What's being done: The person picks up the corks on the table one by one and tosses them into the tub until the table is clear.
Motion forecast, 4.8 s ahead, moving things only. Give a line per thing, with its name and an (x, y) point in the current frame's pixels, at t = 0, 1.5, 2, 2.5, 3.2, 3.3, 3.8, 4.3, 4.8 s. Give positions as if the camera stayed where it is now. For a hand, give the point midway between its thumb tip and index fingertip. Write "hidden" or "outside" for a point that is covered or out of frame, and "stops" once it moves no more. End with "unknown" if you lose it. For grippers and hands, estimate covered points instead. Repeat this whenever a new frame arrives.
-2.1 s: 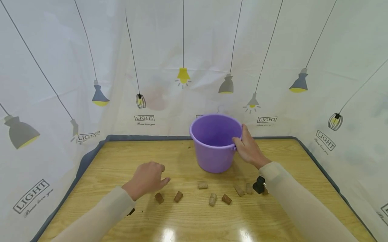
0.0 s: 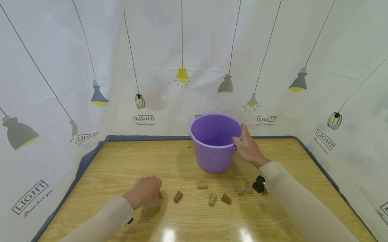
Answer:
brown cork: hidden (177, 173) (183, 164) (188, 156) (194, 144) (196, 142) (200, 137) (203, 134) (207, 130)
left hand: (160, 196) (179, 175) (186, 167) (190, 159) (197, 147) (198, 146) (202, 139) (205, 137) (208, 133)

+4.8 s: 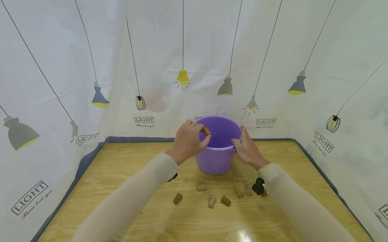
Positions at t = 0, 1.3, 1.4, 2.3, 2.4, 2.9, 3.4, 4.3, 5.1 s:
left hand: (208, 135) (210, 132) (210, 132) (204, 133) (203, 134) (200, 136) (196, 142) (193, 152) (187, 162)

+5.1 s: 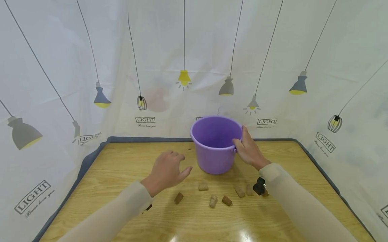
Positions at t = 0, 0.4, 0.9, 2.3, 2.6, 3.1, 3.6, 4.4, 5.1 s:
brown cork: (179, 198) (179, 198) (179, 198) (179, 198) (180, 196) (180, 196) (180, 193) (185, 182) (191, 169)
left hand: (189, 161) (186, 167) (181, 179) (178, 191) (178, 193) (178, 194) (179, 192) (185, 183) (193, 169)

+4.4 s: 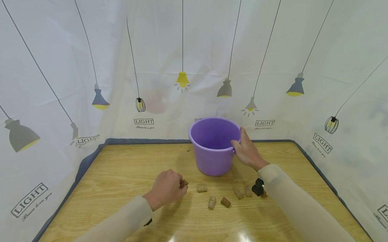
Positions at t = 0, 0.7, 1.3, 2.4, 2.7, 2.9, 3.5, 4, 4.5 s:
brown cork: (184, 184) (190, 171) (194, 162) (202, 145) (205, 142) (206, 140) (211, 135) (210, 133) hidden
left hand: (184, 185) (192, 170) (196, 163) (201, 149) (204, 146) (207, 143) (210, 138) (209, 137) (211, 133)

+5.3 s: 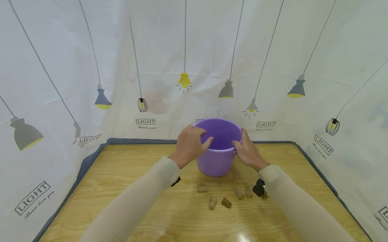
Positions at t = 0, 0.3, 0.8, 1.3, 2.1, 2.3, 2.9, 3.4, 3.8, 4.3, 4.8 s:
left hand: (209, 136) (208, 137) (206, 142) (204, 148) (202, 159) (202, 162) (201, 168) (203, 171) (204, 176) (204, 181) (201, 185)

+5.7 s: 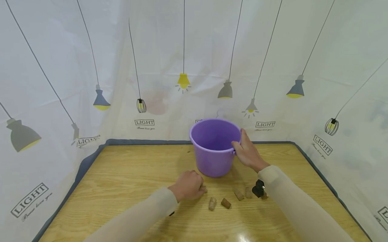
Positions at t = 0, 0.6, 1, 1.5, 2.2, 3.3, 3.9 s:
light tan cork: (204, 190) (204, 190) (204, 190) (203, 184) (205, 179) (207, 169) (208, 160)
left hand: (200, 186) (200, 186) (200, 186) (200, 183) (205, 180) (208, 169) (207, 162)

